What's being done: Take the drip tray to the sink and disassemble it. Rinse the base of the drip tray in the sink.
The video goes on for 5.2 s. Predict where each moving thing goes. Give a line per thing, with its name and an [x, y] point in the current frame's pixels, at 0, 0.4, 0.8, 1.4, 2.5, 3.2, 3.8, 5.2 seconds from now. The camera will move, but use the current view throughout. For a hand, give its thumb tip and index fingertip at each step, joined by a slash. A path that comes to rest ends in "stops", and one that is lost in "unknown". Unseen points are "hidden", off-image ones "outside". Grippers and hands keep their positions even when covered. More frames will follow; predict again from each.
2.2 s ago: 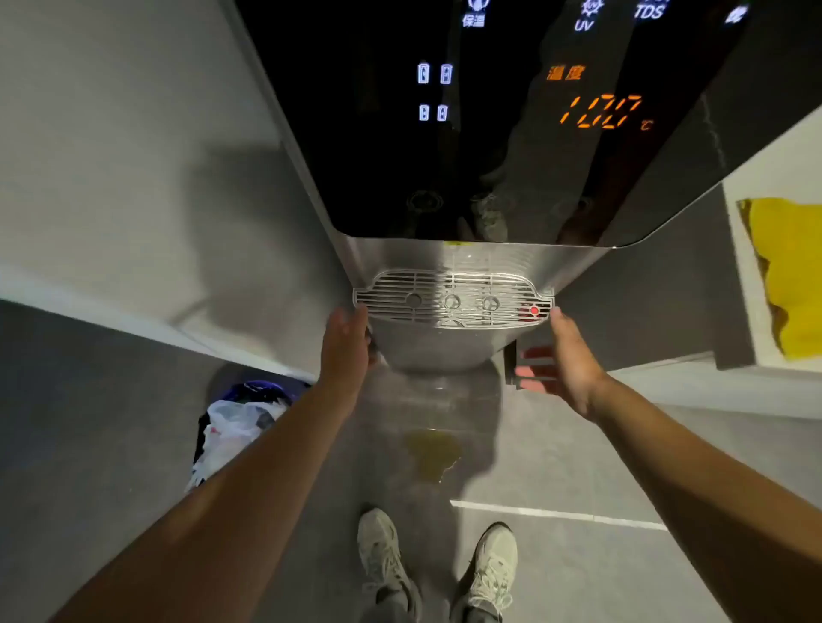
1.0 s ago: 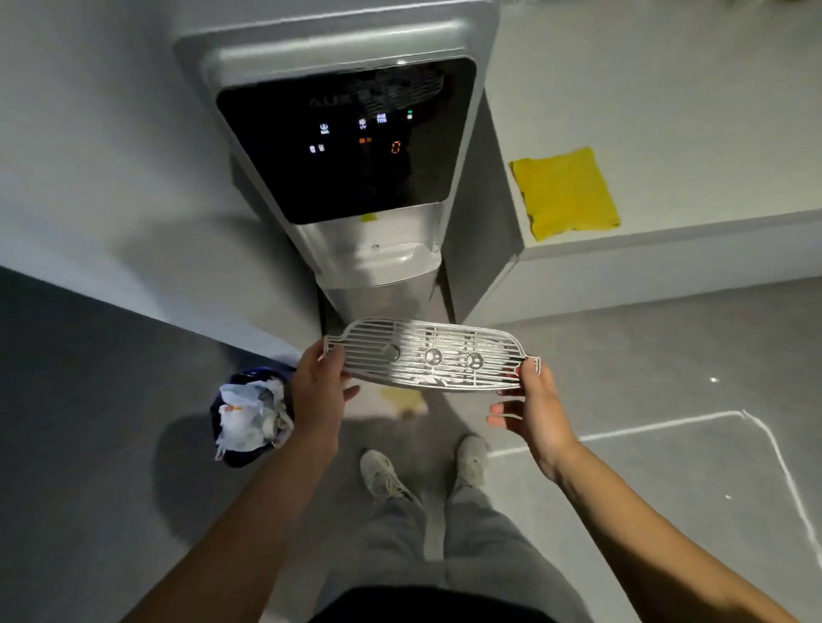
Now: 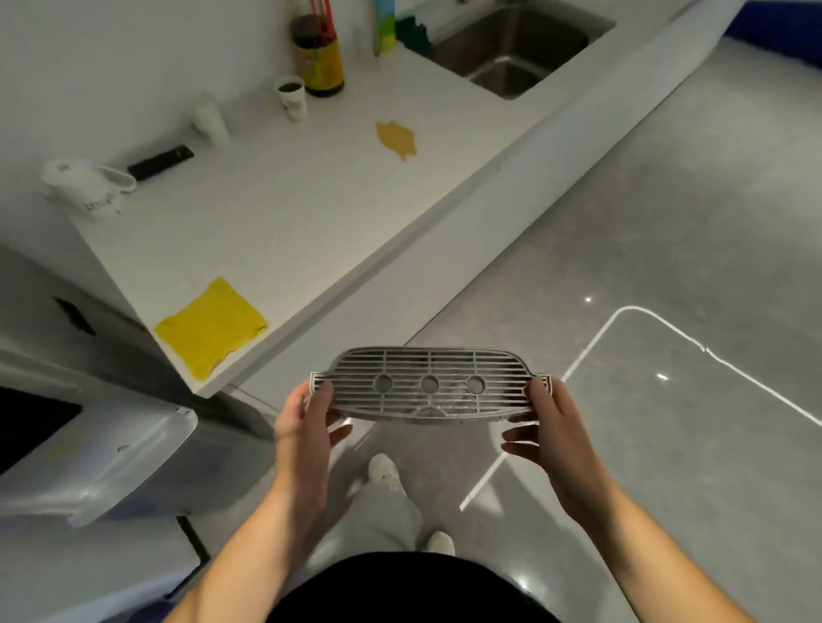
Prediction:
gray drip tray base: [430, 388] [514, 288] [568, 218] [618, 126] [580, 1] outside [515, 8] [527, 10]
slotted drip tray grid: [430, 383] [516, 281] [571, 212] [621, 120] outside outside outside outside
left hand: [324, 386]/[339, 383] [427, 263]/[431, 259] [490, 196]/[489, 196] [549, 115]/[549, 117] [538, 15]/[531, 16] outside [479, 12]/[486, 20] outside/[498, 17]
right hand: [533, 382]/[515, 392] [608, 299]/[589, 311] [657, 228]/[633, 239] [694, 127]/[676, 139] outside outside outside outside

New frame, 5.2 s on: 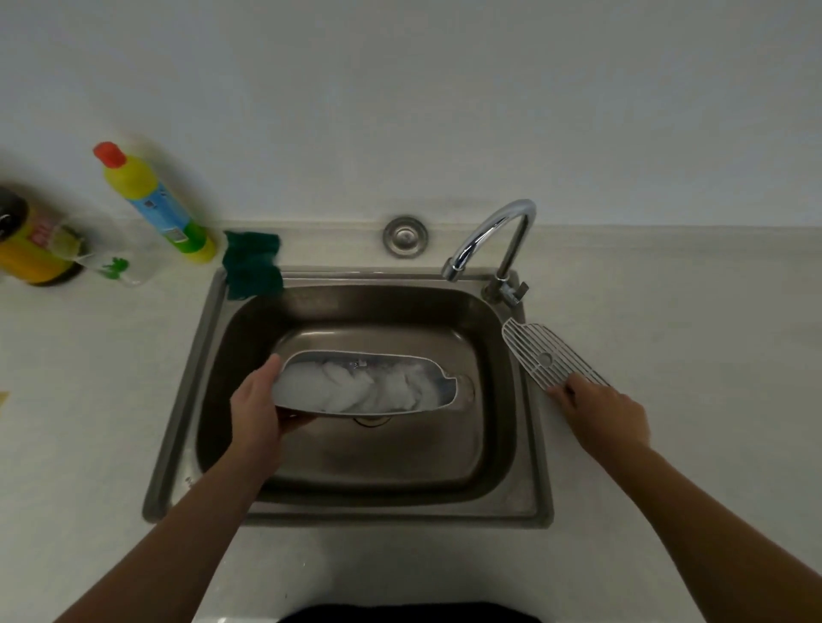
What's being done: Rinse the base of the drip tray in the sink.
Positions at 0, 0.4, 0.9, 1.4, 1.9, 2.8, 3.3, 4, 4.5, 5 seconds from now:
gray drip tray base: [365, 384] [369, 377] [365, 356] [370, 361] [379, 354] [446, 331] [422, 326] [406, 338] [436, 339] [415, 339]
slotted drip tray grid: [555, 364] [571, 375] [571, 379] [562, 373] [531, 322] stops
left hand: [278, 359]/[287, 364] [288, 347]/[296, 357] [341, 343]/[323, 320] [352, 358]/[333, 325] [280, 341]/[299, 346] [363, 332]/[382, 346] [326, 289]/[341, 304] [325, 352]/[336, 349] [344, 345]/[356, 338] [326, 362]/[325, 342]
right hand: [552, 385]/[572, 401] [554, 394]/[576, 407] [561, 395]/[578, 405] [557, 378]/[571, 385] [517, 279]/[530, 274] [536, 296]/[517, 334] [523, 322]/[494, 365] [484, 298]/[483, 312] [518, 331]/[516, 317] [501, 302]/[497, 305]

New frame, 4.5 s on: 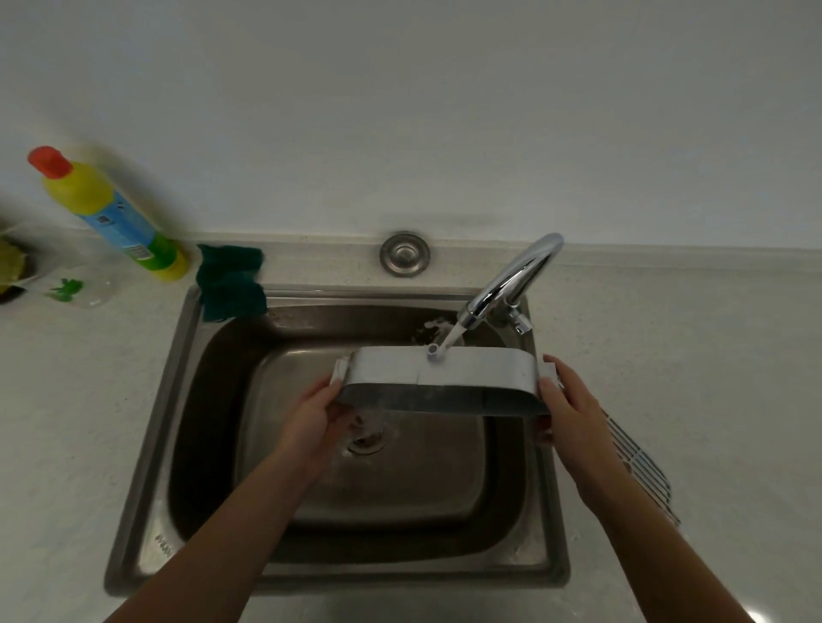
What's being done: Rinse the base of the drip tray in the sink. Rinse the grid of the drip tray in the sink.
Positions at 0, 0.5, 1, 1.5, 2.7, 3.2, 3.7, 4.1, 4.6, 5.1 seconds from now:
gray drip tray base: [443, 380] [421, 379] [419, 369] [422, 375] [346, 354] [316, 392] [256, 419] [155, 453] [7, 438] [59, 424]
slotted drip tray grid: [635, 462] [635, 462] [635, 462] [635, 462] [586, 403] [541, 392] [574, 481] outside [179, 548] [149, 535]
left hand: [339, 383]/[351, 373] [318, 405]/[317, 379] [302, 357]/[304, 350] [326, 391]/[337, 374] [343, 407]/[357, 334] [295, 428]/[252, 363] [224, 491]/[145, 453] [103, 540]/[2, 547] outside [32, 507]/outside
right hand: [539, 376]/[536, 359] [518, 342]/[512, 343] [491, 394]/[509, 347] [479, 408]/[494, 339] [494, 363]/[494, 344] [514, 386]/[518, 354] [524, 423]/[541, 395] [416, 436]/[416, 432] [353, 471]/[343, 452] [331, 469]/[316, 453]

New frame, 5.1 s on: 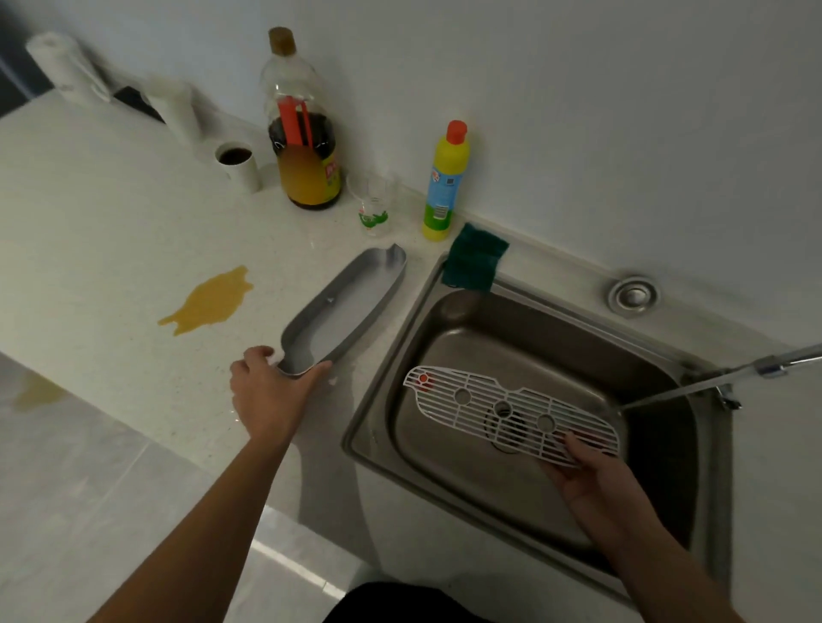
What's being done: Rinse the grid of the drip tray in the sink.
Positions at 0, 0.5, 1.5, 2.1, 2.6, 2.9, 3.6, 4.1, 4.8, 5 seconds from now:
slotted drip tray grid: [509, 414] [571, 412] [626, 368] [611, 360] [599, 367] [635, 389] [680, 412] [721, 456] [671, 422] [652, 425]
left hand: [330, 361]/[273, 351] [491, 360]/[495, 366] [534, 332]/[547, 338] [504, 345]/[515, 341] [522, 315]/[524, 324] [540, 333]/[550, 336] [561, 353]/[571, 342] [643, 404]/[655, 409] [573, 385]/[581, 385] [576, 380]/[584, 378]
right hand: [562, 439]/[552, 421] [631, 451]/[618, 431] [742, 393]/[716, 399] [712, 387]/[710, 386] [680, 425]/[674, 430] [720, 449]/[709, 450] [781, 454]/[782, 441] outside [779, 470]/[767, 459] [729, 487]/[722, 491]

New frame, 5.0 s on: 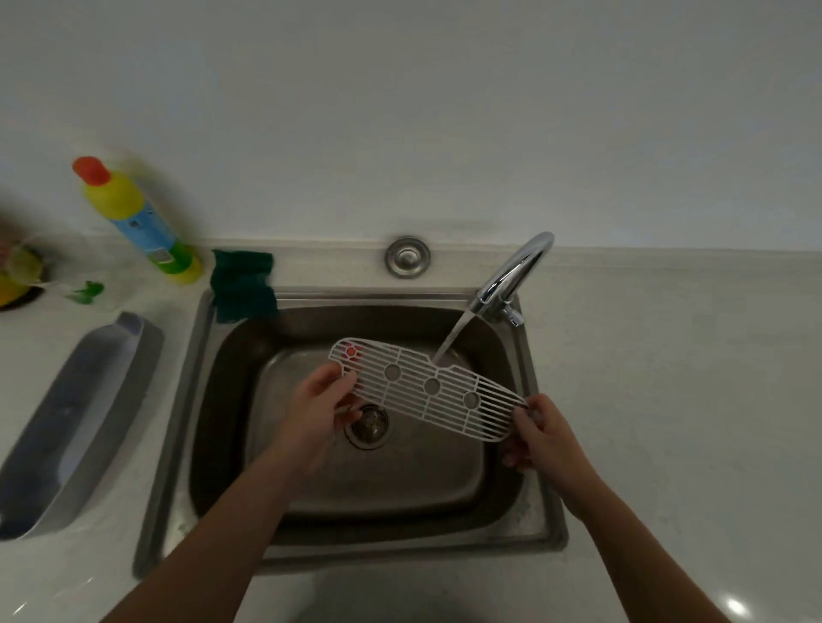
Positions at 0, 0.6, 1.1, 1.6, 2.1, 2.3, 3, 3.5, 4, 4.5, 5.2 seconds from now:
slotted drip tray grid: [432, 389] [442, 344] [393, 370] [411, 360] [396, 358] [397, 392] [386, 367] [373, 386] [329, 402] [304, 436] [301, 463]
left hand: [353, 379]/[361, 372] [349, 320]/[373, 330] [291, 377]/[317, 364] [344, 360]/[351, 348] [388, 333]/[391, 320] [416, 357]/[427, 340] [315, 368]/[328, 378] [305, 381]/[316, 391] [264, 397]/[270, 405] [268, 443]/[248, 441] [269, 464]/[251, 466]
right hand: [515, 409]/[511, 415] [542, 358]/[533, 355] [496, 347]/[486, 349] [496, 374]/[501, 345] [448, 415]/[462, 381] [459, 354]/[472, 329] [491, 341]/[478, 345] [495, 340]/[488, 327] [500, 324]/[505, 318] [468, 443]/[462, 429] [427, 471]/[427, 426]

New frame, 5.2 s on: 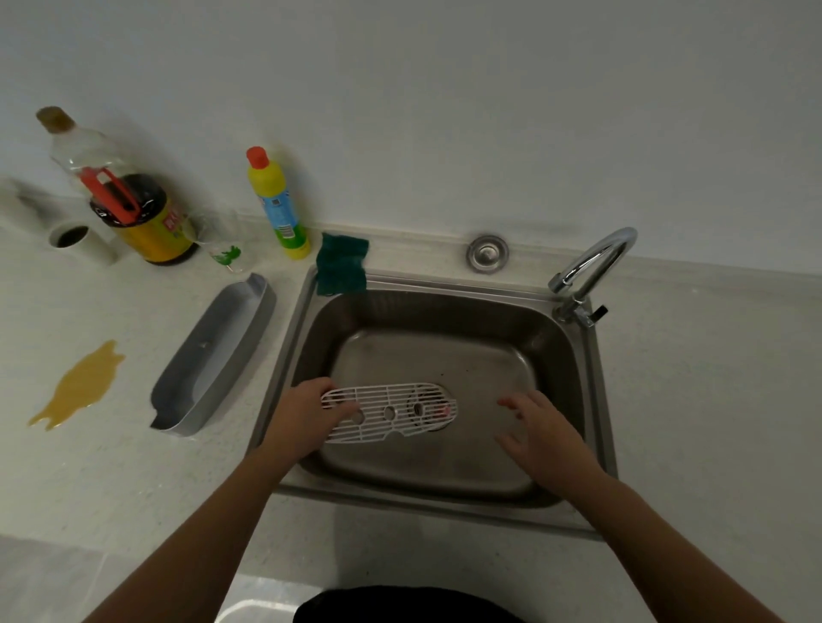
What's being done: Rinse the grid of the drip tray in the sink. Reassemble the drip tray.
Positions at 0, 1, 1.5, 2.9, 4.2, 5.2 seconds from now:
gray drip tray base: [212, 355] [220, 346] [274, 342] [437, 409] [440, 378] [448, 383]
slotted drip tray grid: [383, 411] [389, 374] [400, 360] [457, 409] [447, 374] [449, 381]
left hand: [357, 406]/[342, 405] [231, 409]/[155, 386] [246, 398]/[202, 351] [395, 446]/[388, 361] [341, 353]/[361, 343] [362, 377]/[371, 352]
right hand: [493, 436]/[496, 398] [406, 411]/[423, 353] [423, 408]/[430, 337] [499, 458]/[486, 358] [527, 356]/[544, 334] [440, 386]/[445, 394]

